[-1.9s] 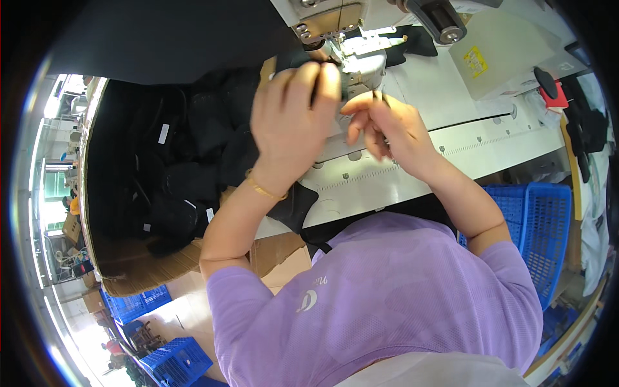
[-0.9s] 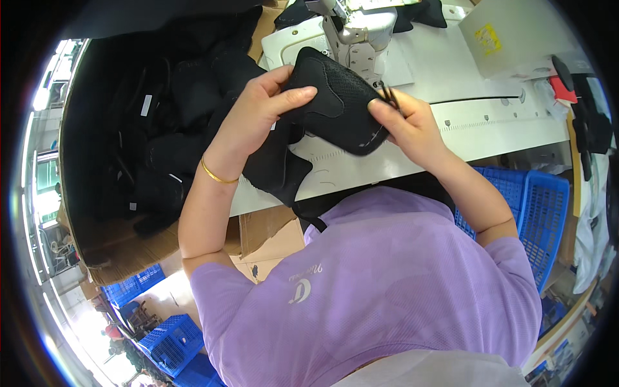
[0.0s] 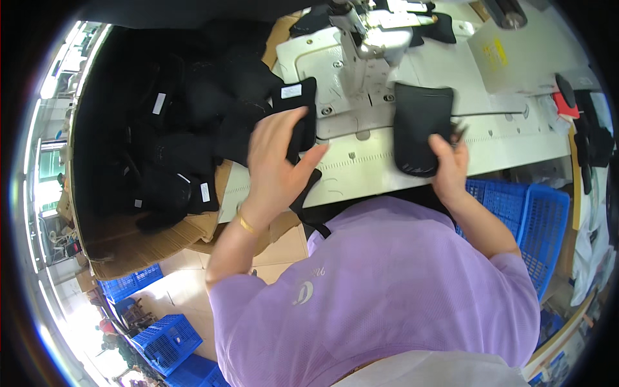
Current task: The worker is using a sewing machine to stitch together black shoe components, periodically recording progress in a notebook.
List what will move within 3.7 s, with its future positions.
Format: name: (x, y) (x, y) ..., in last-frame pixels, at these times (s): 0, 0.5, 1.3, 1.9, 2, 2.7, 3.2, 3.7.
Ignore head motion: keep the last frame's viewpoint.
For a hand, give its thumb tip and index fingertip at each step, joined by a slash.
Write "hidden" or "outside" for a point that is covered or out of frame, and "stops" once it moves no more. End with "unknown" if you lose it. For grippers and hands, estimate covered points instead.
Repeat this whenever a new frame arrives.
black shoe tongue piece: (302, 138) (302, 138) (326, 110) (342, 89) (340, 80) (335, 77) (340, 74) (336, 60)
metal thread snips: (457, 135) (434, 136) (385, 139) (403, 91) (407, 84) (407, 94) (404, 97) (394, 69)
left hand: (320, 142)/(302, 114) (313, 146)/(273, 116) (306, 124)/(320, 89) (328, 28)/(334, 26) (310, 21)/(316, 22) (330, 17)/(339, 16) (308, 80)/(317, 52) (319, 68)/(344, 50)
right hand: (426, 131)/(424, 115) outside (369, 137)/(362, 144) (380, 92)/(382, 109) (380, 82)/(382, 104) (378, 90)/(389, 122) (376, 92)/(386, 122) (367, 67)/(378, 102)

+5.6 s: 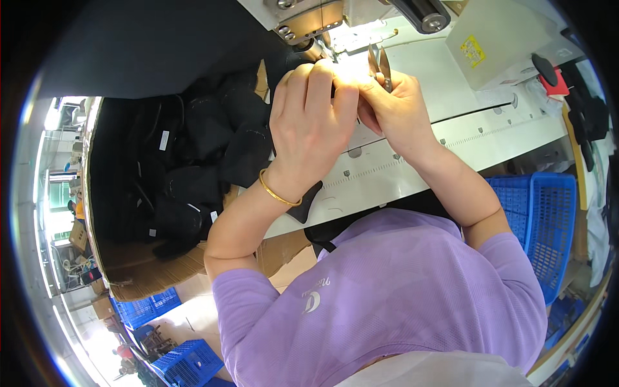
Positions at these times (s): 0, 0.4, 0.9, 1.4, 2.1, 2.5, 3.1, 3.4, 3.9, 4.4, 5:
black shoe tongue piece: (288, 66) (313, 67) (320, 139) (331, 162) (335, 168) (408, 125) hidden hidden hidden hidden hidden
black shoe tongue piece: (289, 134) (289, 134) (289, 134) (289, 134) (289, 134) (289, 123) (307, 111) (314, 110) (319, 98) (318, 92) (311, 82)
metal thread snips: (381, 70) (385, 78) (371, 121) (367, 161) (356, 136) (413, 92) (369, 127) (379, 129) (381, 108) (374, 104) (361, 80)
left hand: (339, 91)/(338, 84) (325, 89)/(324, 72) (299, 121)/(303, 115) (317, 139)/(328, 127) (316, 141)/(327, 138) (316, 127)/(289, 116) (290, 125)/(289, 102) (291, 72)/(300, 60) (295, 48)/(292, 43) (316, 119)/(317, 90) (297, 87)/(315, 64)
right hand: (351, 72)/(358, 112) (362, 75)/(349, 97) (365, 122)/(366, 123) (359, 164)/(364, 140) (358, 137)/(354, 140) (407, 108)/(404, 109) (354, 126)/(358, 130) (354, 127)/(357, 127) (358, 108)/(360, 132) (353, 106)/(365, 135) (338, 84)/(348, 116)

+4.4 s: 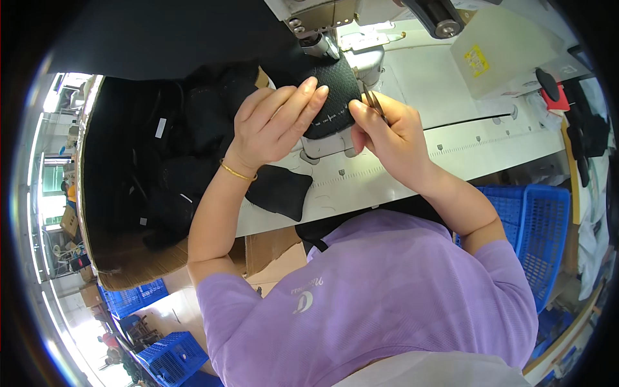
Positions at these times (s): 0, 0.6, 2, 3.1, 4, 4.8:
black shoe tongue piece: (319, 89) (313, 78) (294, 76) (309, 131) (329, 146) (422, 87)
metal thread snips: (374, 104) (363, 80) (387, 69) (374, 123) (382, 144) (440, 63)
left hand: (315, 115)/(318, 87) (298, 82)/(318, 61) (345, 102)/(349, 89) (298, 115)/(296, 101) (309, 121)/(318, 118) (299, 202)/(279, 174)
right hand: (353, 105)/(363, 135) (340, 82)/(347, 114) (359, 72)/(361, 106) (360, 127)/(359, 121) (367, 127)/(358, 136) (428, 81)/(427, 80)

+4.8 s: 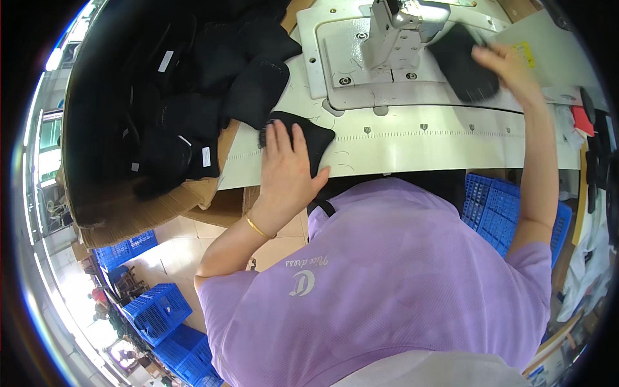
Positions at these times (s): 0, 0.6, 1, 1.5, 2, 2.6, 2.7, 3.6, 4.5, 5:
black shoe tongue piece: (300, 141) (365, 93) (374, 31) (373, 30) (387, 25) (383, 11) (388, 11) (385, 9) outside (376, 1)
metal thread snips: (486, 46) (434, 88) (450, 64) (443, 69) (441, 56) (441, 35) (443, 35) (456, 34) (459, 38) (428, 107)
left hand: (313, 157)/(295, 123) (316, 53)/(339, 32) outside outside (349, 41)/(376, 26) (341, 25)/(372, 4) (346, 30)/(375, 8) (386, 58)/(389, 45) (390, 40)/(399, 20) (353, 22)/(373, 6)
right hand: (472, 60)/(469, 59) (400, 94)/(395, 105) (413, 53)/(391, 64) (405, 59)/(403, 90) (402, 45)/(401, 81) (400, 28)/(389, 53) (402, 27)/(390, 53) (411, 26)/(404, 58) (418, 29)/(404, 55) (410, 73)/(389, 86)

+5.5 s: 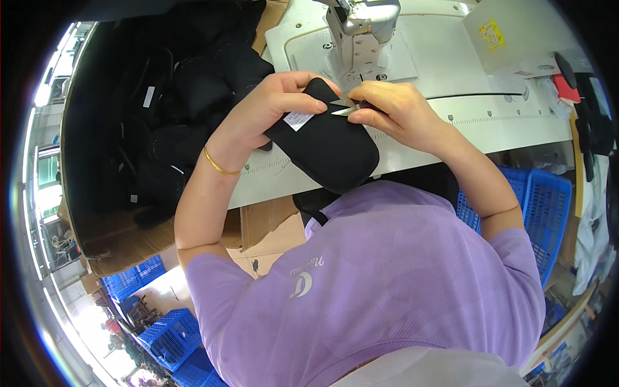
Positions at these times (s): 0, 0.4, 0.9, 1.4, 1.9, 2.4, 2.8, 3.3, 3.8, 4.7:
black shoe tongue piece: (327, 137) (336, 89) (335, 119) (438, 68) hidden hidden hidden hidden hidden hidden
metal thread snips: (352, 107) (393, 104) (363, 93) (461, 52) (395, 57) (435, 93) (433, 19) (423, 38) stops
red notebook: (566, 89) (566, 89) (566, 89) (566, 89) (566, 89) (566, 89) (571, 93) (497, 140) (441, 116) (441, 139)
clear pen with black ends: hidden hidden hidden hidden hidden hidden hidden hidden (433, 109) (476, 86)
left hand: (319, 103)/(336, 91) (301, 66)/(321, 80) (315, 102)/(324, 99) (344, 126)/(346, 114) (353, 164)/(359, 150) (427, 99)/(439, 82) (416, 28)/(419, 19) (458, 104)/(447, 91) (417, 105)/(396, 72) (424, 127)/(432, 97)
right hand: (350, 116)/(355, 98) (364, 108)/(368, 100) (365, 92)/(360, 104) (441, 56)/(436, 57) (395, 56)/(405, 51) (574, 100)/(578, 110) (564, 79)/(561, 80) (500, 168)/(503, 163) (476, 127)/(486, 114) (469, 98)/(469, 87)

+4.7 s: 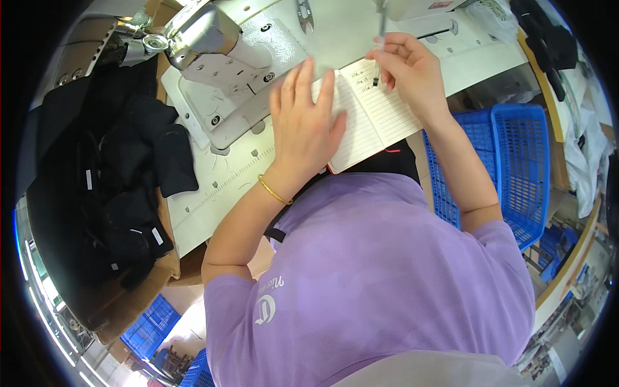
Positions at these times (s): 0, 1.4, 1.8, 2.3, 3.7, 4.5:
red notebook: (356, 114) (359, 95) (359, 95) (349, 97) (343, 104) (342, 104)
clear pen with black ends: (380, 39) (401, 127) (440, 151) (426, 115) (409, 80) (405, 81)
left hand: (335, 109)/(329, 74) (364, 94)/(370, 81) (380, 153)/(375, 154) (367, 126)/(367, 101) (372, 137)/(365, 103) (373, 137)/(365, 103)
right hand: (375, 56)/(374, 44) (373, 153)/(408, 174) (410, 142)/(405, 139) (394, 84)/(388, 80) (366, 79)/(384, 83) (366, 81)/(383, 84)

